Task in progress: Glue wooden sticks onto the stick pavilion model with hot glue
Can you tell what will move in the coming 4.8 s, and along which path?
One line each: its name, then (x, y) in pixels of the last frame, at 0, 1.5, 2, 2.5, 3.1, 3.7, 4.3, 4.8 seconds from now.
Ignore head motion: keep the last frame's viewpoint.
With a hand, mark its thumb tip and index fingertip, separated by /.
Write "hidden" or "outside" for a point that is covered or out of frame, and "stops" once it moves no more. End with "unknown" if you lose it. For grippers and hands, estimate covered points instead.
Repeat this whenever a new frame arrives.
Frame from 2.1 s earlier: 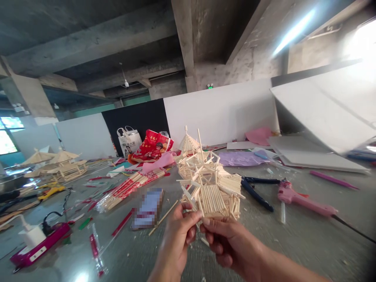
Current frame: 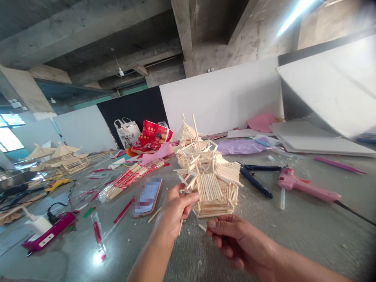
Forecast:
short wooden stick: (197, 189) hidden hidden (192, 199) (192, 193) (194, 189) hidden hidden
right hand: (210, 223)/(210, 233) (209, 238)/(208, 248) unknown

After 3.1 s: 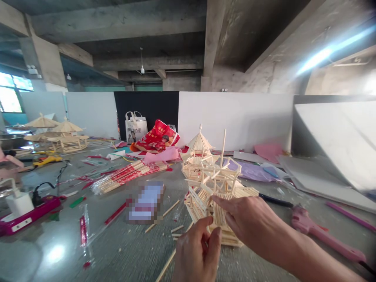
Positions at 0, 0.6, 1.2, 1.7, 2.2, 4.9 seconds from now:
long wooden stick: (166, 266) (166, 266) hidden hidden hidden (202, 265)
left hand: (218, 229)/(214, 220) (221, 226)/(217, 221) (202, 211)/(217, 196) (204, 209)/(220, 198) (205, 206)/(221, 194) (200, 267)/outside
right hand: (229, 212)/(217, 204) (236, 215)/(221, 204) outside/(236, 254) unknown

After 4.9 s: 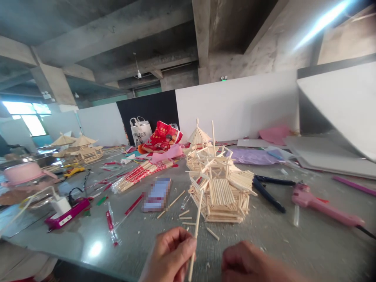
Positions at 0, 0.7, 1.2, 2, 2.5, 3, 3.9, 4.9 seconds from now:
long wooden stick: (196, 233) (210, 222) (212, 221) stops
left hand: (196, 236)/(192, 251) (211, 222)/(209, 236) (214, 221)/(211, 237) (217, 221)/(212, 233) stops
right hand: (227, 271)/(229, 281) (217, 224)/(213, 230) (217, 220)/(219, 229) (214, 215)/(219, 225) (214, 215)/(218, 225) (214, 215)/(214, 223) stops

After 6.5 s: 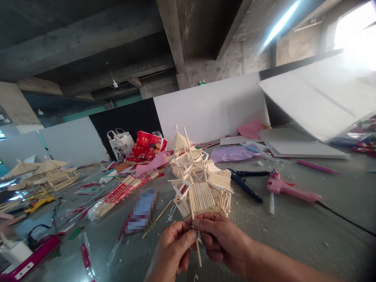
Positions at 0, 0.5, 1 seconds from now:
left hand: (198, 227)/(196, 239) (195, 226)/(195, 238) (192, 210)/(193, 219)

